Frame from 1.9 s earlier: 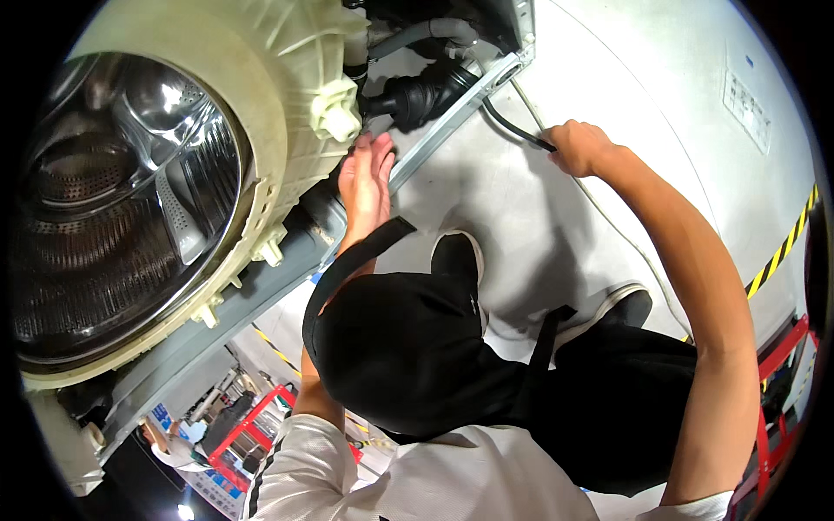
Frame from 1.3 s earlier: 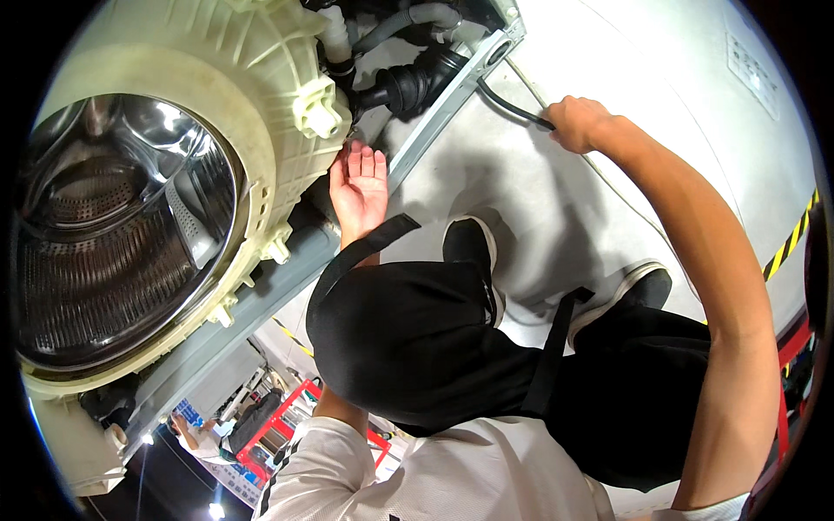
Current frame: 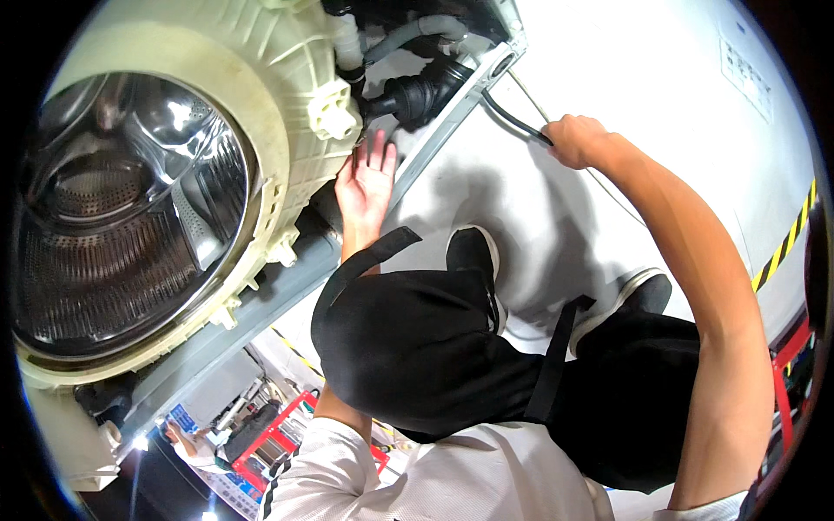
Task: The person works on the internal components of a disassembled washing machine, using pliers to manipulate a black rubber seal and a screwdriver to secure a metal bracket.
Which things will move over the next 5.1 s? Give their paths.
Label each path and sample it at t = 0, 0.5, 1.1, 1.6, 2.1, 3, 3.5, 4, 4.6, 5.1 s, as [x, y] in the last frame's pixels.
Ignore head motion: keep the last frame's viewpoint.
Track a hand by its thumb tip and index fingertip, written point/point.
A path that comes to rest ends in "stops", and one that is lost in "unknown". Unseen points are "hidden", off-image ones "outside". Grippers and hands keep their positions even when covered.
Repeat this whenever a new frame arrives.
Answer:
left hand: [344, 152]/[356, 139] [445, 90]/[448, 74] [456, 70]/[461, 66] [461, 89]/[460, 70] [470, 96]/[454, 83] [468, 93]/[457, 65] [471, 91]/[465, 62] [476, 89]/[467, 60] [473, 91]/[455, 73] [474, 92]/[456, 73]
right hand: [564, 147]/[562, 148] [540, 156]/[553, 142] [577, 143]/[580, 135] [562, 142]/[563, 135] [562, 138]/[565, 133] [551, 136]/[552, 129] [557, 143]/[558, 135] [565, 145]/[567, 136] [537, 145]/[535, 135] [526, 134]/[520, 115]

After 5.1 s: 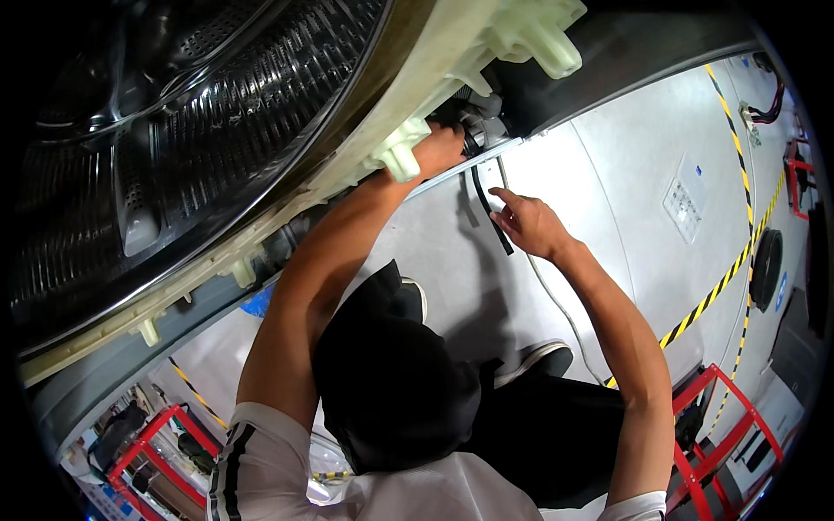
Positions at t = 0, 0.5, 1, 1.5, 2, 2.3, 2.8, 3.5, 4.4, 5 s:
left hand: [459, 160]/[450, 136] [473, 154]/[454, 135] [472, 160]/[458, 135] [474, 160]/[456, 135] [461, 163]/[454, 138] [457, 160]/[456, 134] [464, 168]/[458, 171] [464, 171]/[470, 160] [428, 156]/[433, 145] [393, 150]/[398, 135]
right hand: [498, 217]/[496, 198] [504, 226]/[501, 208] [504, 229]/[502, 213] [503, 230]/[501, 215] [503, 229]/[498, 214] [503, 229]/[501, 215] [505, 228]/[503, 217] [507, 231]/[505, 219] [600, 228]/[603, 226] [733, 492]/[740, 488]

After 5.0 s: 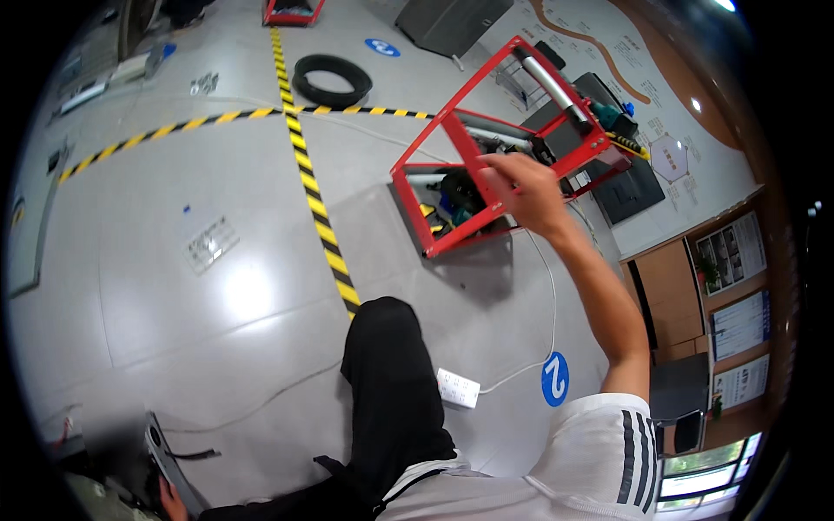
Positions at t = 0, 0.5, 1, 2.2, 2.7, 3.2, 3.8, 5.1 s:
yellow and black pliers: [624, 143] [613, 138] [600, 121] [181, 493] [182, 493] [178, 489] [183, 493] [178, 482]
left hand: [171, 484]/[163, 474] [150, 466]/[152, 466] [169, 486]/[175, 487] [189, 511]/[194, 501] [192, 513]/[194, 507] [177, 510]/[184, 503] outside/[193, 514] [184, 517]/[186, 506]
right hand: [488, 175]/[484, 161] [615, 144]/[621, 147] [627, 147]/[614, 138] outside/[191, 515] outside/[191, 520] outside/[183, 515] outside [180, 514]/[179, 509]

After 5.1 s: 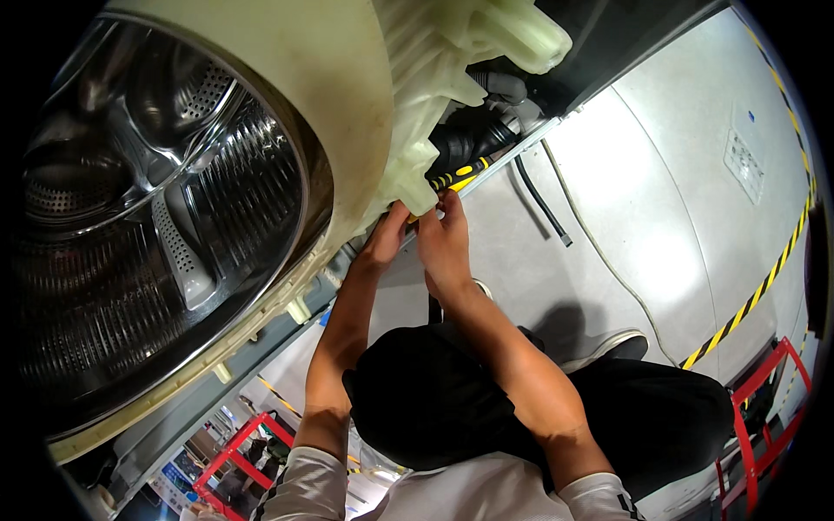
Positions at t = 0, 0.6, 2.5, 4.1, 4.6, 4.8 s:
left hand: [407, 196]/[423, 190] [403, 199]/[426, 193] [432, 187]/[436, 194] stops
right hand: [420, 197]/[422, 188] [417, 192]/[419, 211] [464, 227]/[458, 240] [470, 230]/[466, 241] [473, 230]/[468, 241] unknown

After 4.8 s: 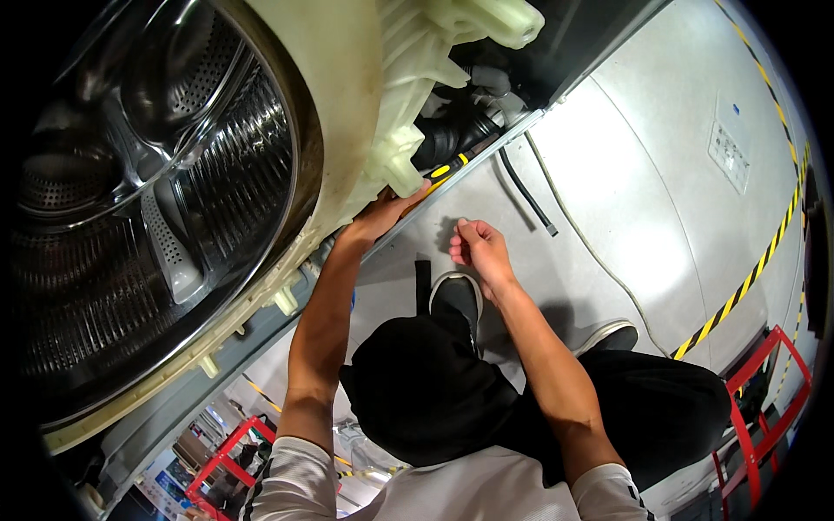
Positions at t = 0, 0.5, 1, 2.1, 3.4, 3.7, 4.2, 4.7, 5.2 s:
yellow and black pliers: [442, 172] [438, 174] [434, 175] [408, 211] [443, 223] [451, 220] [448, 224] [505, 253] [581, 200]
left hand: [420, 179]/[417, 197] [406, 186]/[417, 200] [396, 182]/[413, 193] [382, 243]/[385, 245] [343, 198]/[345, 187] [348, 195]/[353, 185] [355, 196]/[359, 184] [387, 255]/[397, 251] [332, 416]/[339, 400]

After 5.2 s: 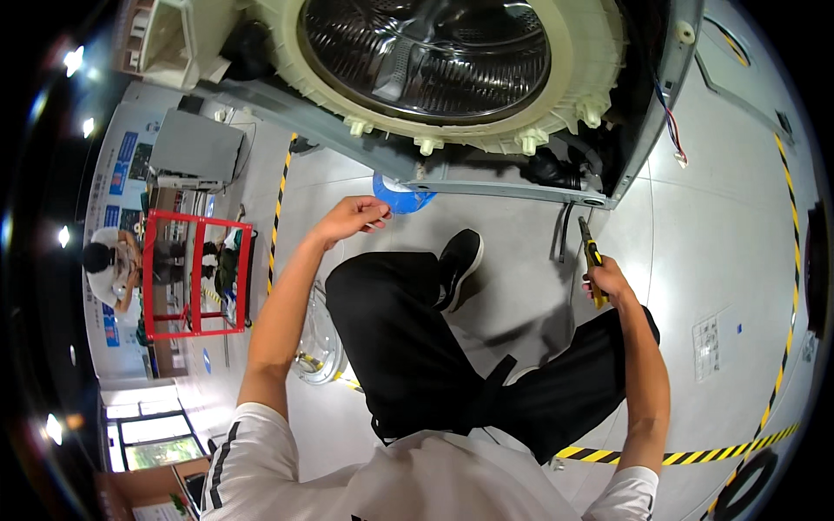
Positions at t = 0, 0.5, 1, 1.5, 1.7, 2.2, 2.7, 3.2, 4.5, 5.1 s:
yellow and black pliers: [592, 255] [588, 251] [588, 265] [603, 260] [600, 268] [602, 267] [595, 267] [589, 272] [581, 269] [582, 276]
left hand: [385, 207]/[388, 212] [429, 237]/[430, 226] [447, 245]/[443, 231] [467, 229]/[467, 215] [471, 231]/[468, 215] [477, 231]/[475, 214] [470, 228]/[471, 204] [559, 90]/[524, 62] [564, 79]/[542, 65] [409, 137]/[410, 118]
right hand: [589, 270]/[586, 264] [588, 265]/[587, 268] [585, 266]/[585, 271] [603, 274]/[601, 271] [600, 279]/[598, 276] [601, 280]/[601, 276] [597, 278]/[596, 281] [594, 288]/[593, 283] stops

